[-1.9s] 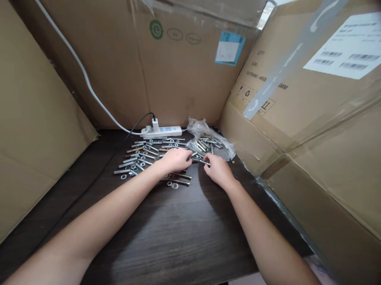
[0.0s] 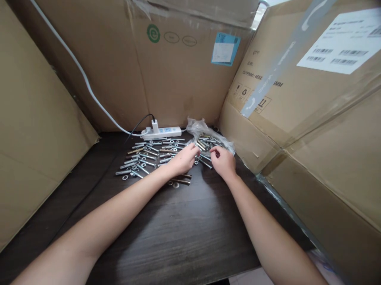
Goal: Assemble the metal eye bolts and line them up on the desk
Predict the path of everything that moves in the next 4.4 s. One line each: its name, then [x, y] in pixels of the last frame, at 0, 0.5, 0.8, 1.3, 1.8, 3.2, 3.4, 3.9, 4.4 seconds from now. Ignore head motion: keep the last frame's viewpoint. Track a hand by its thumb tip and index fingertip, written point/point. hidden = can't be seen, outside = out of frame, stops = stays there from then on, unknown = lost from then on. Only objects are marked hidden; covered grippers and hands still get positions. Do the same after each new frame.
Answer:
silver bolt: hidden hidden hidden hidden hidden [180, 177] [181, 180] [182, 183] [181, 185]
left hand: [193, 157]/[200, 158] [196, 156]/[199, 159] [205, 172]/[204, 176] [177, 187]/[177, 193] [162, 189]/[162, 196] [170, 183]/[173, 175] [172, 186]/[178, 179] [173, 187]/[178, 182] [173, 183]/[171, 191]
right hand: [214, 153]/[210, 153] [214, 155]/[211, 153] [215, 155]/[212, 154] [212, 150]/[211, 150] [213, 144]/[213, 143] [183, 180]/[180, 176] [180, 185]/[176, 179] [179, 187]/[177, 183] [176, 191]/[174, 187]

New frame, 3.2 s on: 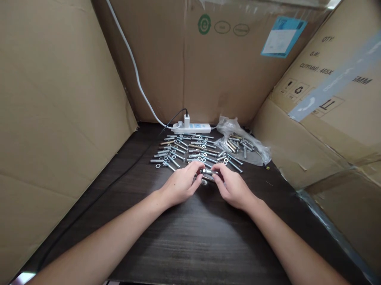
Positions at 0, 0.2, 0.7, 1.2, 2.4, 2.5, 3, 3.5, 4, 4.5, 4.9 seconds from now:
silver bolt: [211, 173] [213, 176] [213, 179] [213, 181] [215, 181] stops
left hand: [201, 177]/[205, 170] [203, 180]/[209, 175] [204, 181]/[209, 177] [205, 177]/[201, 185] [205, 182]/[208, 185] [205, 182]/[210, 181] [206, 183]/[211, 183] stops
right hand: [215, 176]/[211, 172] [211, 181]/[207, 174] [210, 182]/[207, 178] [207, 186]/[204, 182] [212, 187]/[210, 184] stops

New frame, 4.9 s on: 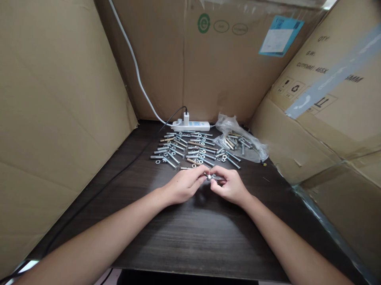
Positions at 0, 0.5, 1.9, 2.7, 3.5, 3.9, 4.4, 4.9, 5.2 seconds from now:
left hand: [205, 178]/[210, 178] [206, 178]/[204, 185] [205, 177]/[210, 178] [205, 178]/[209, 179] [205, 179]/[209, 179] [206, 178]/[201, 187] [205, 178]/[209, 179] [205, 178]/[208, 177] [204, 179]/[211, 179]

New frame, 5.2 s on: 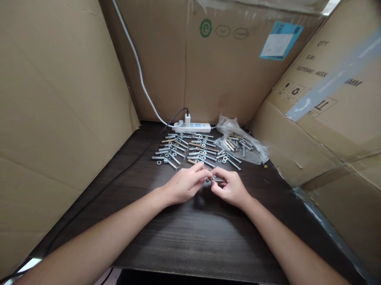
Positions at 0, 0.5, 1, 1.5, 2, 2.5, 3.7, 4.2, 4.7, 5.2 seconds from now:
silver bolt: [215, 179] [215, 179] [214, 180] [215, 179] [218, 175] [216, 177] [216, 180] [216, 179] [215, 178] [226, 172]
silver bolt sleeve: hidden hidden hidden hidden [205, 174] [205, 178] hidden [203, 181] [202, 168] [200, 155]
left hand: [204, 180]/[212, 180] [204, 179]/[211, 179] [205, 180]/[210, 180] [207, 176]/[204, 186] [207, 172]/[202, 179] [209, 173]/[208, 184] [207, 173]/[206, 185] [208, 177]/[206, 184] [218, 178]/[211, 186] [203, 162]/[201, 167]
right hand: [212, 185]/[209, 182] [212, 185]/[209, 181] [212, 185]/[208, 181] [211, 184]/[209, 181] [212, 181]/[210, 177] [209, 182]/[208, 178] [208, 183]/[204, 177] [207, 182]/[206, 178] [208, 181]/[205, 174] [235, 164]/[228, 162]

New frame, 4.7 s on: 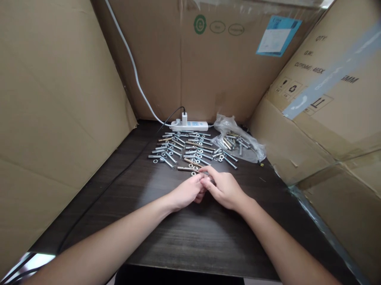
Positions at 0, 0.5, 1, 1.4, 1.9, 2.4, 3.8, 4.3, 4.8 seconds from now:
silver bolt: [208, 177] [219, 171] [227, 165] [227, 163] hidden hidden [231, 165] stops
silver bolt sleeve: [196, 167] [195, 154] [217, 156] [220, 159] hidden hidden [217, 158] stops
brass-colored sleeved bolt: hidden hidden hidden hidden hidden hidden [234, 134] [198, 161] [197, 168]
left hand: [212, 177]/[205, 184] [197, 161]/[195, 166] [217, 161]/[215, 161] [219, 161]/[216, 161] [222, 163]/[224, 160] [226, 163]/[232, 161] [184, 169]/[192, 169] [186, 162]/[188, 161] [193, 170]/[195, 169]
right hand: [202, 179]/[200, 173] [229, 163]/[223, 161] [228, 166]/[226, 165] [230, 165]/[224, 163] [233, 160]/[226, 160] [239, 154]/[232, 154] [237, 135]/[239, 136] [205, 164]/[203, 165] [198, 172]/[194, 170]

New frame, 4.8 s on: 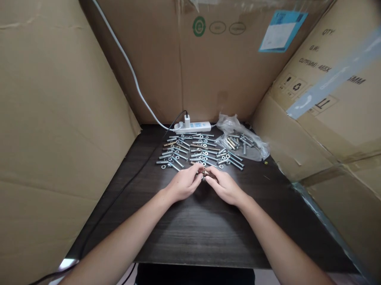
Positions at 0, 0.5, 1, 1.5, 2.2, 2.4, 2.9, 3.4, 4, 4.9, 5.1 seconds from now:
brass-colored sleeved bolt: [206, 173] [208, 174] [204, 174] [204, 176] [206, 180] [206, 177] [203, 174] [209, 181] stops
left hand: [202, 175]/[204, 174] [204, 177]/[208, 174] [204, 177]/[206, 177] [204, 177]/[200, 182] [207, 181]/[201, 184] [206, 179]/[202, 183] [204, 174]/[199, 181] [207, 182]/[207, 183] [211, 184]/[204, 190] [206, 183]/[210, 177] [206, 185]/[212, 180]
right hand: [207, 177]/[203, 175] [208, 177]/[202, 175] [207, 178]/[203, 178] [206, 180]/[203, 179] [205, 185]/[204, 186] [204, 183]/[203, 188] [204, 179]/[203, 179] [208, 179]/[213, 188] [210, 176]/[214, 192] [213, 173]/[214, 188] [212, 174]/[213, 187]

